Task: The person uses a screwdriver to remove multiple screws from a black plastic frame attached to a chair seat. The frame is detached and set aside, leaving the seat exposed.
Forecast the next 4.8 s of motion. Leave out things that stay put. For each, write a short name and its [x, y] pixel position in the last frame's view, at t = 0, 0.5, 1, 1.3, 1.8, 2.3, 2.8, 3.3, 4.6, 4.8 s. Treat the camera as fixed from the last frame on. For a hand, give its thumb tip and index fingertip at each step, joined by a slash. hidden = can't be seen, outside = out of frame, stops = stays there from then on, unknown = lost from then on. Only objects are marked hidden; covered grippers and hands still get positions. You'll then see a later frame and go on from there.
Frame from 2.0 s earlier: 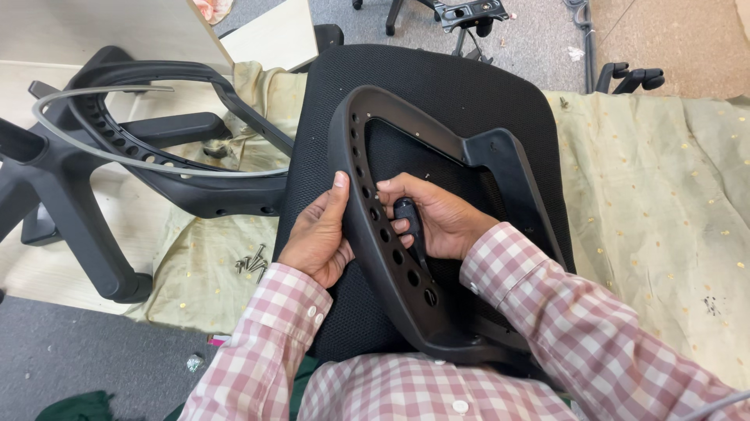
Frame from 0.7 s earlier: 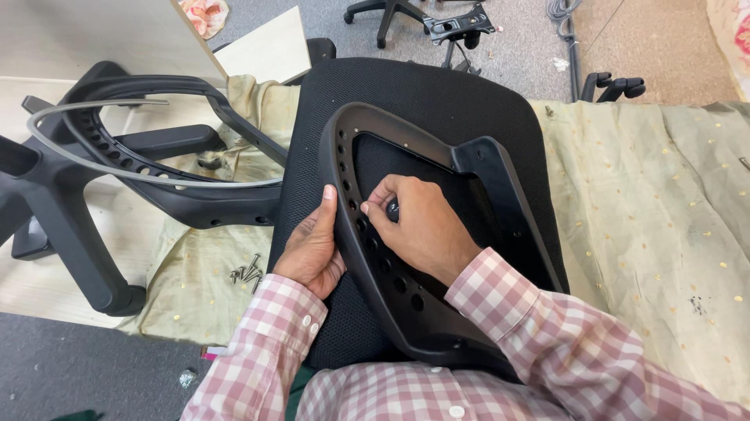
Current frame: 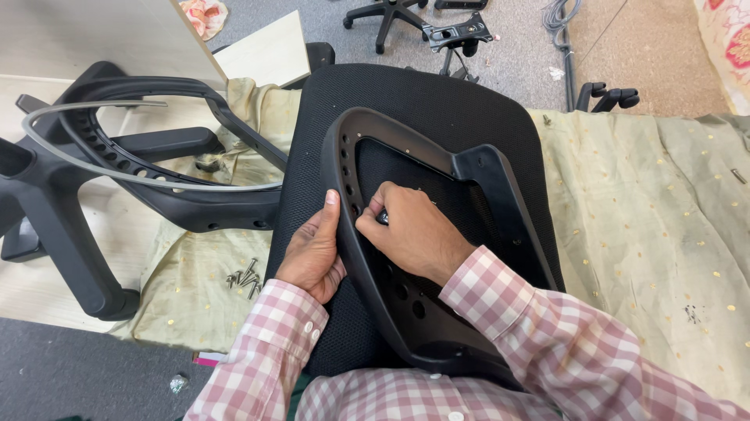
black plastic armrest frame with holes: [363, 248] [367, 252] [369, 254] [368, 254] [368, 254] [367, 254] [366, 253] [365, 266] [413, 287] [414, 294]
black-handled screwdriver: [383, 218] [482, 237] hidden hidden hidden hidden [446, 162] [513, 141] [607, 312] [653, 313]
left hand: [329, 194]/[356, 212] [329, 196]/[353, 213] [333, 197]/[355, 214] [331, 198]/[355, 213] [330, 197]/[354, 215] [329, 197]/[353, 216] [329, 197]/[355, 215] [306, 196]/[348, 205] [328, 222]/[356, 239] [336, 230]/[352, 242]
right hand: [365, 220]/[379, 221] [423, 164]/[424, 174] [415, 185]/[420, 186] [414, 189]/[419, 188] [410, 197]/[416, 196] [415, 191]/[416, 194] [419, 167]/[425, 164] [573, 124]/[554, 131] [586, 239]/[582, 244] [592, 248]/[617, 233]

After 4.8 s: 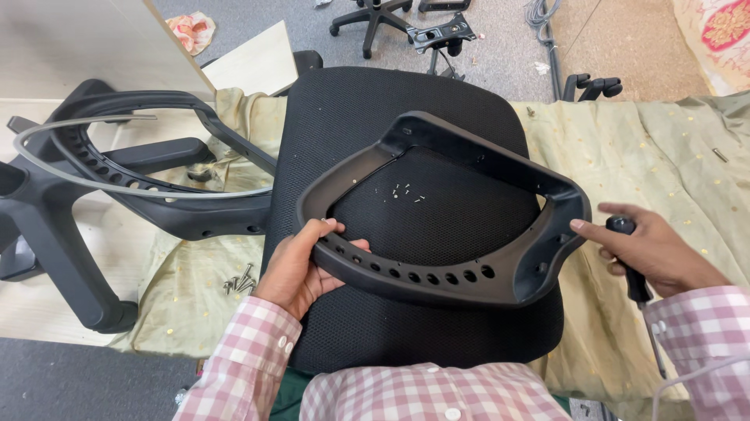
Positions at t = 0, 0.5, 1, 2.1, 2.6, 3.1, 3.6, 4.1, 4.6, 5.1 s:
black plastic armrest frame with holes: [407, 283] [406, 281] [401, 276] [401, 277] [401, 280] [401, 281] [401, 276] [384, 274] [388, 276] [402, 280]
black-handled screwdriver: [639, 290] [527, 217] [415, 160] [370, 153] [358, 157] [354, 152] [333, 163] [333, 155] [338, 146] [345, 138]
left hand: [326, 221]/[343, 233] [325, 223]/[334, 218] [307, 204]/[328, 212] [300, 200]/[328, 214] [300, 202]/[328, 217] [303, 203]/[329, 216] stops
right hand: [577, 231]/[601, 215] [536, 142]/[527, 160] [426, 134]/[463, 86] [371, 137]/[414, 84] [350, 95]/[400, 83] [377, 89]/[369, 97] [326, 106]/[345, 107] [339, 97]/[337, 139] [366, 61]/[322, 104] [348, 72]/[364, 74]

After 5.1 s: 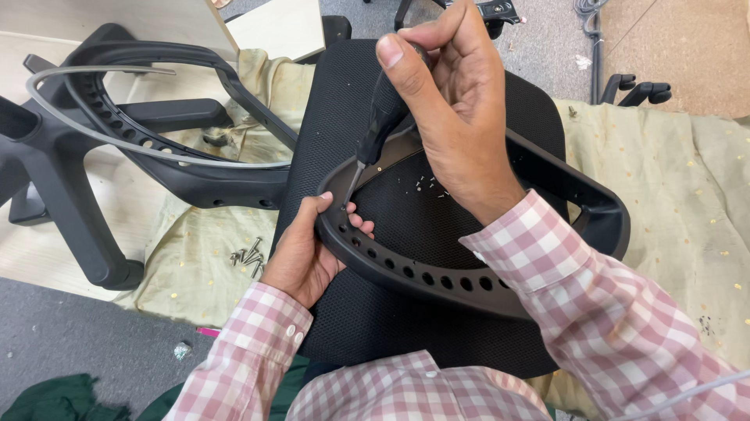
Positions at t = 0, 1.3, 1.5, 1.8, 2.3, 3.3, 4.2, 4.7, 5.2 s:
black-handled screwdriver: [377, 131] [373, 135] [372, 136] [368, 140] [369, 143] [365, 136] [367, 135] [363, 138] [369, 136]
left hand: [325, 194]/[351, 209] [324, 192]/[352, 208] [324, 192]/[352, 209] [298, 190]/[354, 208] stops
right hand: [391, 55]/[408, 60] [392, 79]/[387, 75] [392, 77]/[387, 74] [384, 81]/[386, 75] [376, 85]/[382, 79] [379, 77]/[384, 71] [395, 78]/[395, 54] [391, 73]/[376, 54] [390, 76]/[371, 38]

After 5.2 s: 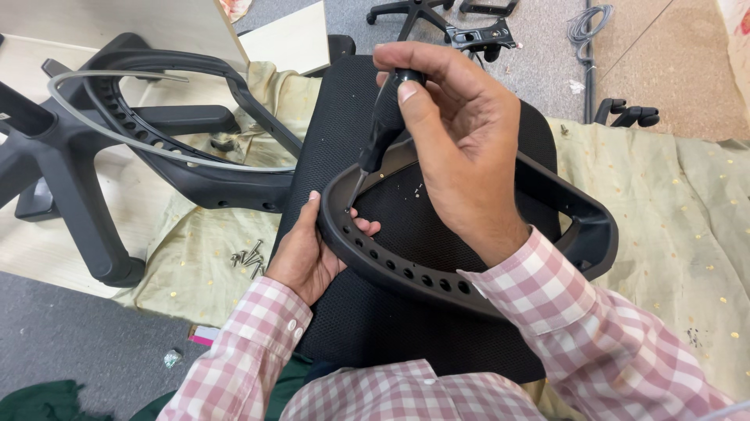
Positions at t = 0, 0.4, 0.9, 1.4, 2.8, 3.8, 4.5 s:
black-handled screwdriver: [380, 140] [384, 141] [386, 155] [382, 150] [467, 162] [396, 217] [383, 221]
small silver screw: [347, 210] [346, 211] [342, 212] [344, 211] [357, 229] [360, 227] hidden
left hand: [308, 193]/[354, 217] [306, 193]/[353, 217] [304, 195]/[350, 215] [304, 194]/[349, 212] [307, 189]/[356, 228] [318, 194]/[386, 206] [319, 195]/[385, 203]
right hand: [401, 87]/[386, 54] [415, 89]/[401, 51] [432, 97]/[427, 72] [396, 119]/[408, 61] [518, 112]/[535, 74] [364, 230]/[373, 231] [362, 230]/[375, 232]

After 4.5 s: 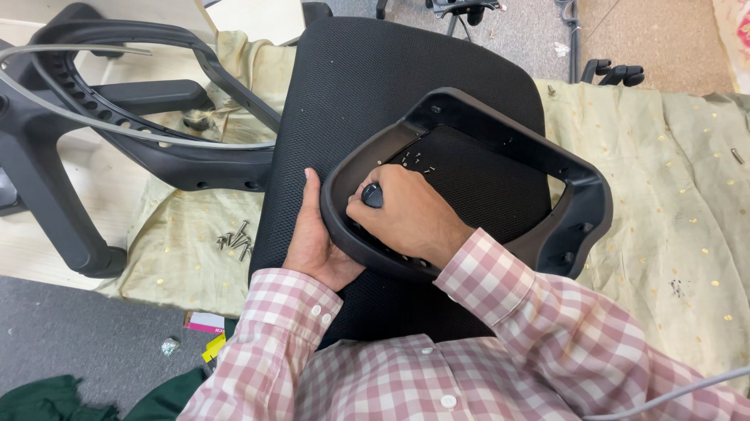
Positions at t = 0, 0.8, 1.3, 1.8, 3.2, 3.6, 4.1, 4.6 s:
black plastic armrest frame with holes: [403, 264] [403, 266] [401, 272] [404, 272] [400, 270] [407, 248] [402, 242] [399, 243]
black-handled screwdriver: [373, 195] [378, 198] [434, 253] [434, 249] [439, 248] [438, 231] [382, 160] [381, 159]
left hand: [304, 171]/[374, 177] [303, 173]/[373, 184] [297, 177]/[365, 203] [300, 177]/[372, 198] [303, 179]/[380, 198] [317, 145]/[379, 167] [312, 137]/[366, 147] [307, 136]/[365, 151]
right hand: [352, 205]/[365, 208] [350, 210]/[354, 198] [362, 207]/[362, 216] [358, 209]/[372, 216] [355, 205]/[377, 218] [365, 179]/[371, 188] [356, 169]/[364, 170] [357, 172]/[365, 174]

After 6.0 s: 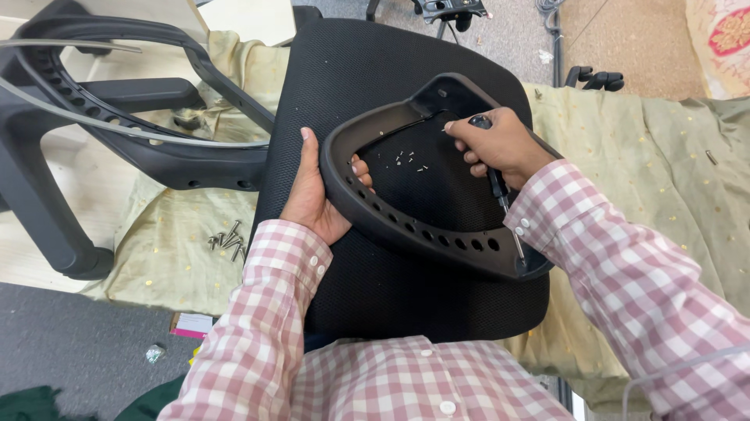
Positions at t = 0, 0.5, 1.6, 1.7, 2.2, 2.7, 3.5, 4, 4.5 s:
black-handled screwdriver: [497, 184] [477, 193] [479, 194] [479, 193] [482, 190] [482, 188] [469, 180] [482, 184] [508, 181]
right hand: [445, 129]/[454, 141] [424, 156]/[437, 164] [425, 159]/[436, 163] [425, 159]/[434, 164] [427, 157]/[427, 163] [427, 163]/[427, 164] [420, 161]/[424, 163] [429, 159]/[426, 161] [445, 132]/[446, 132]

